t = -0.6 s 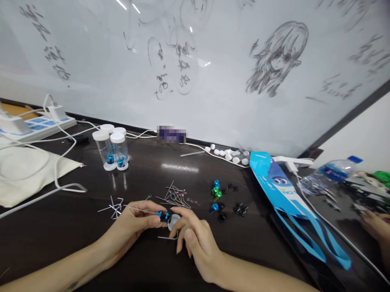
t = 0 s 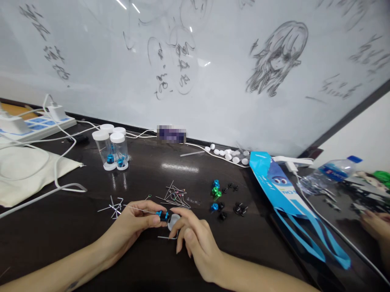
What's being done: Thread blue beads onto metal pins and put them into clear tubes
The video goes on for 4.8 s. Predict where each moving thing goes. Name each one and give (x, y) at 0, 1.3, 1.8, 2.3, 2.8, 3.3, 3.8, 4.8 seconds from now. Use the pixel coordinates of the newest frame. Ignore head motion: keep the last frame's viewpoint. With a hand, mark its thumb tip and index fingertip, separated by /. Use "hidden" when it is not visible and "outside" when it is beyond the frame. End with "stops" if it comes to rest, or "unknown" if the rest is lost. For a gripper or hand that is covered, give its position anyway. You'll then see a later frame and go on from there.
blue bead assembly on metal pin: (163, 216) (163, 216) (164, 216) (164, 216) (166, 227) (166, 224) (164, 218) (166, 226)
left hand: (164, 219)/(165, 210) (164, 219)/(166, 211) (164, 218)/(166, 210) (164, 219)/(165, 210) (167, 233)/(168, 225) (167, 230)/(167, 221) (165, 222)/(165, 213) (167, 232)/(167, 223)
right hand: (186, 231)/(172, 211) (186, 231)/(171, 211) (186, 231)/(171, 211) (186, 230)/(171, 210) (168, 240)/(171, 228) (172, 235)/(171, 223) (179, 229)/(171, 215) (170, 236)/(171, 226)

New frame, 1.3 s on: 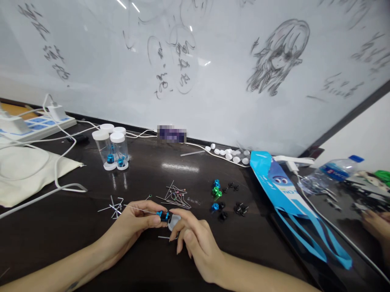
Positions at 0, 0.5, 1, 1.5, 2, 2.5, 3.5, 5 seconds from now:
blue bead assembly on metal pin: (164, 216) (164, 216) (164, 216) (167, 228) (166, 224) (165, 218) (167, 226) (165, 220)
left hand: (164, 220)/(166, 211) (165, 218)/(166, 210) (165, 219)/(166, 210) (168, 233)/(168, 225) (167, 230)/(168, 221) (165, 222)/(166, 213) (168, 232)/(168, 223) (165, 224)/(166, 215)
right hand: (186, 231)/(171, 211) (187, 232)/(172, 211) (187, 231)/(172, 210) (168, 240)/(171, 228) (173, 235)/(171, 223) (180, 229)/(171, 215) (170, 236)/(171, 226) (185, 227)/(172, 215)

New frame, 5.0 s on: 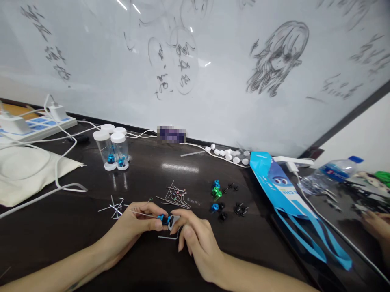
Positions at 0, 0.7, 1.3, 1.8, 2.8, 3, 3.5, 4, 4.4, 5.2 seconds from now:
blue bead assembly on metal pin: (165, 220) (165, 220) (168, 233) (167, 235) (155, 203) (150, 198) (151, 203) (150, 203) (144, 190) (147, 172)
clear plastic tube: hidden hidden hidden hidden hidden hidden hidden (227, 143) (154, 167) (147, 169)
left hand: (166, 224)/(166, 215) (166, 225)/(166, 217) (168, 240)/(171, 230) (168, 244)/(168, 236) (156, 200)/(164, 197) (153, 197)/(157, 196) (153, 198)/(158, 201) (155, 201)/(158, 200) (144, 188)/(153, 181) (133, 161)/(132, 157)
right hand: (185, 227)/(172, 215) (183, 226)/(170, 219) (171, 244)/(175, 248) (168, 249)/(173, 252) (212, 166)/(211, 165) (228, 149)/(231, 146) (231, 150)/(235, 148) (217, 141)/(220, 139) (149, 183)/(147, 173) (161, 145)/(154, 148)

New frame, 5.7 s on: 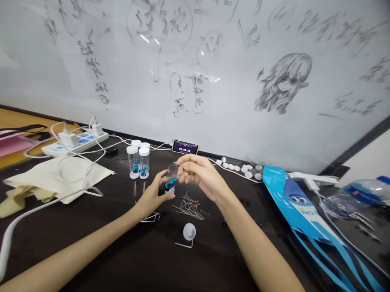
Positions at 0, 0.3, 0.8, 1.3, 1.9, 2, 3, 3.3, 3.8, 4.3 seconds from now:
blue bead assembly on metal pin: (170, 184) (165, 183) (177, 163) (176, 169) (168, 172) (166, 172) (165, 177) (164, 177) (161, 174) (156, 179)
clear plastic tube: (171, 180) (170, 180) (163, 174) (167, 172) (167, 174) (166, 174) (168, 176) (167, 176) (164, 173) (166, 178)
left hand: (174, 193)/(170, 170) (174, 191)/(175, 184) (167, 179)/(171, 165) (163, 177)/(168, 163) (166, 180)/(171, 167) (165, 180)/(170, 167) (166, 182)/(172, 174) (165, 181)/(171, 174) (163, 179)/(166, 171) (166, 184)/(170, 173)
right hand: (183, 167)/(178, 165) (180, 164)/(174, 164) (194, 153)/(187, 151) (193, 157)/(185, 157) (190, 157)/(183, 155) (188, 159)/(181, 157) (184, 162)/(182, 166) (185, 162)/(183, 167) (190, 173)/(175, 172) (186, 191)/(166, 179)

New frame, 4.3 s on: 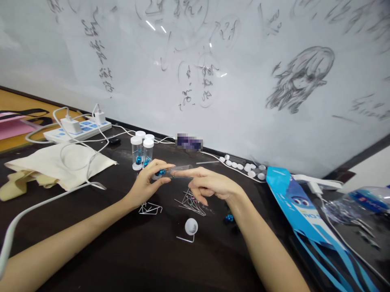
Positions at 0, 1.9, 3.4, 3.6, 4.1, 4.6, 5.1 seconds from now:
blue bead assembly on metal pin: (161, 172) (165, 181) (172, 187) (172, 187) (171, 191) (167, 195) (169, 195)
clear plastic tube: (171, 172) (168, 173) (174, 180) (174, 181) (173, 184) stops
L-shaped metal hex key: (186, 240) (185, 239) (178, 174) (177, 177) hidden hidden hidden
left hand: (171, 177)/(176, 167) (170, 179)/(171, 171) (174, 189)/(177, 178) (174, 189)/(178, 178) (177, 195)/(175, 183) (176, 187)/(180, 173) (178, 187)/(183, 173)
right hand: (192, 186)/(171, 173) (181, 229)/(178, 227) (185, 166)/(182, 169) (185, 166)/(182, 169) (224, 151)/(226, 149) (227, 161)/(230, 159) (219, 155)/(220, 154)

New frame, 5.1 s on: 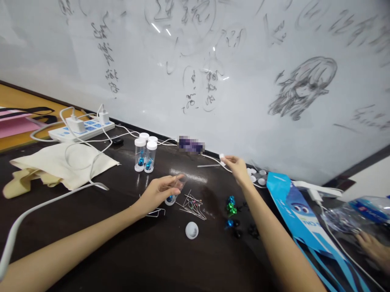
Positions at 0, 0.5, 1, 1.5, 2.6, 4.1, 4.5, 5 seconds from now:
blue bead assembly on metal pin: (171, 198) (170, 198) hidden hidden hidden (144, 176) (145, 175) (144, 172)
clear plastic tube: (175, 190) (173, 191) (176, 192) (177, 194) (176, 193) (151, 168) (151, 168) (151, 162)
white tube cap: (222, 157) (184, 176) (186, 181) (187, 185) (181, 177) (147, 151) stops
left hand: (180, 190)/(185, 176) (181, 189)/(187, 184) (184, 194)/(186, 194) (185, 196)/(187, 195) (181, 190)/(182, 168) (154, 158)/(150, 150) (153, 158)/(141, 155) (166, 176)/(165, 170)
right hand: (221, 159)/(221, 158) (185, 178)/(180, 171) (183, 187)/(178, 176) (186, 189)/(178, 183) (187, 185)/(178, 164) (243, 164)/(234, 152) (241, 176)/(239, 173) (228, 193)/(229, 190)

